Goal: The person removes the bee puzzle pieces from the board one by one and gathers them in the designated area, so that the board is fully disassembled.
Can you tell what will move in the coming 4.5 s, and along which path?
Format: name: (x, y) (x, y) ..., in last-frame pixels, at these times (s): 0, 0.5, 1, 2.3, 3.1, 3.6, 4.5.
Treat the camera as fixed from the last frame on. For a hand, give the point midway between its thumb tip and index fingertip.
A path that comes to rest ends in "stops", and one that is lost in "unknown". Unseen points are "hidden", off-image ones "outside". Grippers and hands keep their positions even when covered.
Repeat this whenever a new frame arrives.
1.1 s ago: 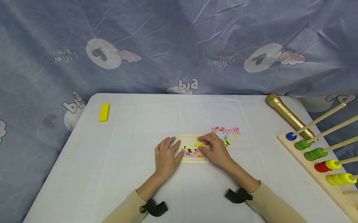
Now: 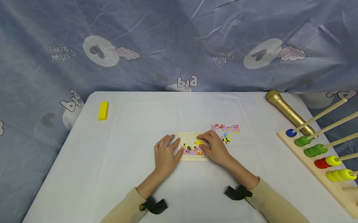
puzzle piece with yellow bee face: (199, 143) (199, 143) (199, 143) (200, 142) (223, 131) (243, 131) (236, 137)
right hand: (202, 142) (202, 142) (203, 142) (204, 140) (228, 128) (248, 128) (243, 135)

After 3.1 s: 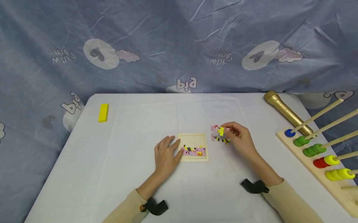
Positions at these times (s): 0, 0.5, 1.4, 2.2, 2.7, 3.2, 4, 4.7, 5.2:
puzzle piece with yellow bee face: (223, 131) (242, 131) (235, 137) stops
right hand: (227, 129) (247, 128) (242, 135) (244, 136) (247, 131) (230, 130) (191, 142) (189, 148) (188, 150)

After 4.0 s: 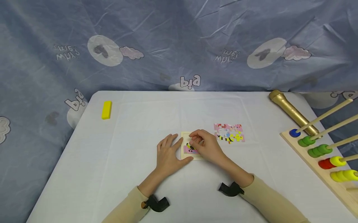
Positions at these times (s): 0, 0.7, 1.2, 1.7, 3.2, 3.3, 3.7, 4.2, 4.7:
pink corner puzzle piece with bee tail: (188, 149) (188, 148) (188, 149) (188, 148) (226, 143) (224, 144) (220, 145) stops
right hand: (194, 141) (192, 146) (191, 149) (191, 149) (230, 139) (228, 140) (224, 142) stops

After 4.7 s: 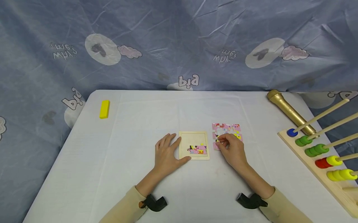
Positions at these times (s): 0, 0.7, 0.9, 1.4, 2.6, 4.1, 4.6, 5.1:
pink edge puzzle piece with bee legs: (194, 149) (194, 149) (194, 149) (194, 149) (194, 149) (197, 146) (230, 138) (232, 141)
right hand: (222, 142) (222, 141) (218, 142) (198, 147) (197, 149) (202, 143) (235, 135) (239, 138)

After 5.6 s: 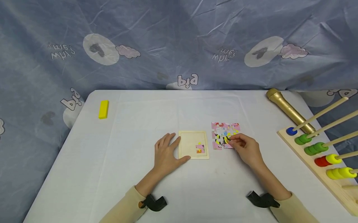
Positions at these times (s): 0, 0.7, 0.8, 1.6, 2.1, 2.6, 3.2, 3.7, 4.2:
right hand: (234, 141) (234, 142) (234, 143) (235, 144) (235, 139) (208, 142) (203, 143) (203, 144) (204, 149)

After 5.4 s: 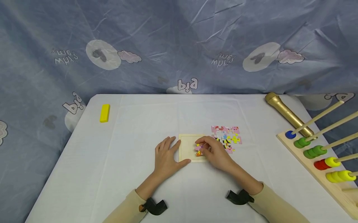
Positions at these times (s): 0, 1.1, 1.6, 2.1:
pink corner puzzle piece with orange mark: (199, 150) (238, 141) (240, 148) hidden
right hand: (204, 147) (242, 137) (246, 143) unknown

